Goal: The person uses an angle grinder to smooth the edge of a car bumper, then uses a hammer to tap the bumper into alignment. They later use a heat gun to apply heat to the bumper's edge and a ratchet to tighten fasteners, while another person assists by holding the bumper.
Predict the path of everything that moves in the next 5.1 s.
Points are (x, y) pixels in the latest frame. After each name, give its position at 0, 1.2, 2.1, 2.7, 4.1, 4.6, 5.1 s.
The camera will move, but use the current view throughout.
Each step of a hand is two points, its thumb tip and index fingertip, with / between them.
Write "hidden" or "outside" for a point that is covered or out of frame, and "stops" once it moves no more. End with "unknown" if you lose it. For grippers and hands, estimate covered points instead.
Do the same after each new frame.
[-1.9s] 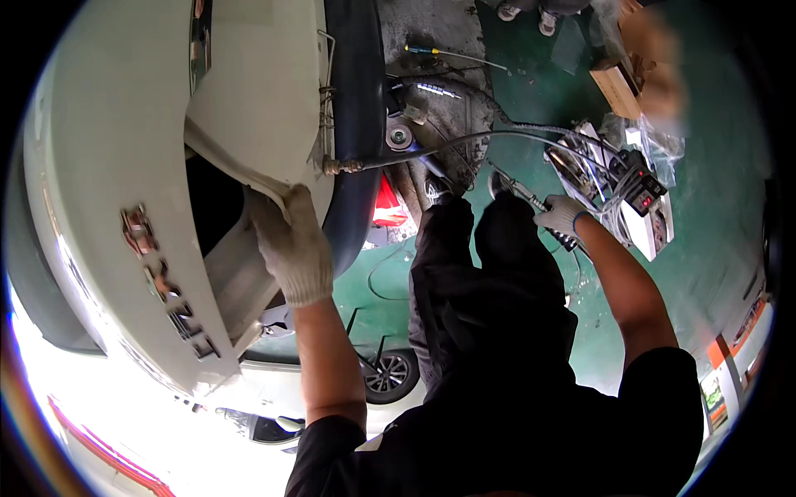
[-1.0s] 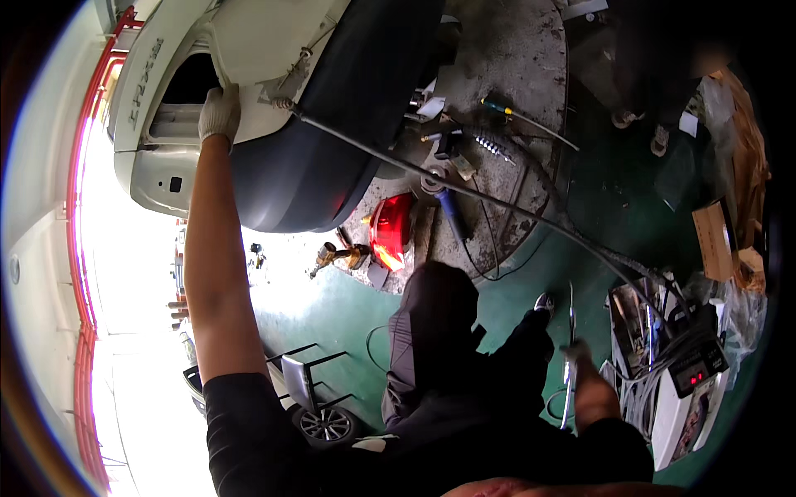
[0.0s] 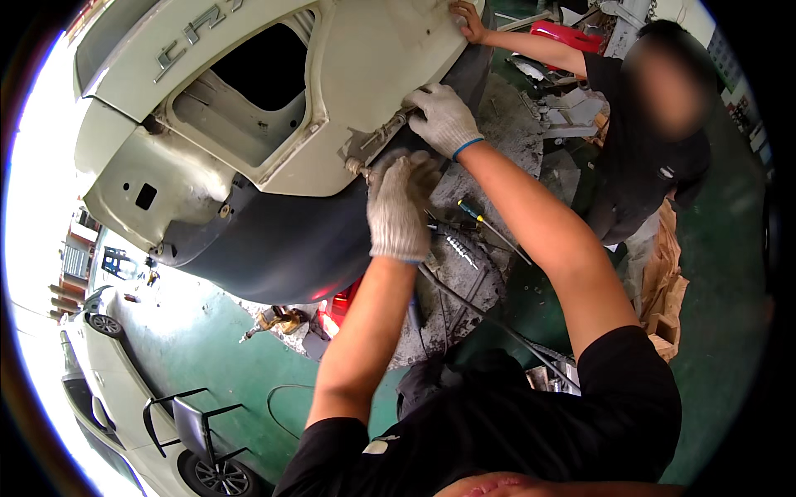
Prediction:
thin metal rod: (391, 125) (408, 97) (413, 104) (375, 138) (499, 343) hidden hidden
left hand: (399, 162)/(403, 147) (434, 236)/(446, 245) (388, 318)/(395, 320) (382, 321)/(390, 324) (487, 332)/(502, 338) (559, 362)/(551, 368) (471, 259)/(462, 229)
right hand: (416, 116)/(412, 101) (405, 121)/(407, 131) (400, 125)/(403, 139) (385, 132)/(396, 128) (493, 358)/(499, 346) (589, 402)/(591, 398) (610, 457)/(615, 455)

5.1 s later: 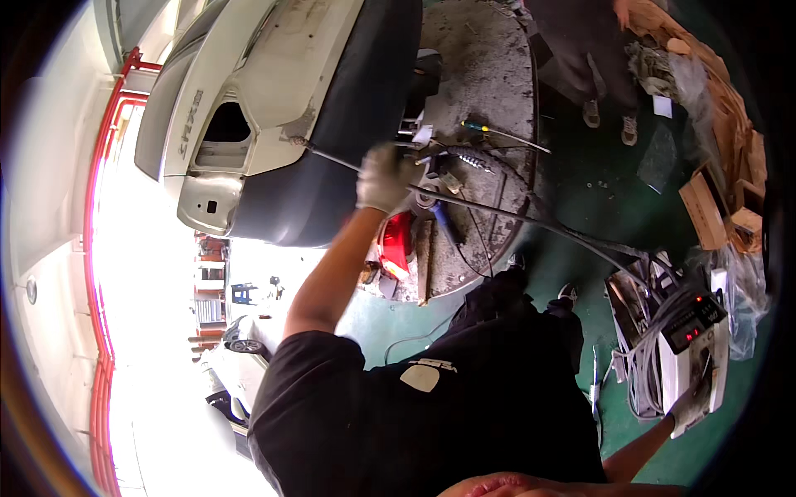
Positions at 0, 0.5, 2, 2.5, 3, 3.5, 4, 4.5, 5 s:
brass ground clamp with black cable: (300, 143) (300, 143) (300, 143) (300, 143) (300, 143) (300, 143) (298, 143) (323, 133) hidden
left hand: (409, 164)/(394, 146) (313, 113)/(309, 83) (290, 141)/(301, 138) (256, 166)/(247, 142) (266, 197)/(242, 184) (259, 182)/(242, 181) stops
right hand: (701, 378)/(709, 375) (691, 375)/(703, 380) (577, 352)/(580, 355) (590, 313)/(590, 318) (580, 253)/(578, 257) (452, 173)/(463, 181) (321, 137)/(320, 127) (342, 138)/(348, 138) (641, 229)/(640, 232)

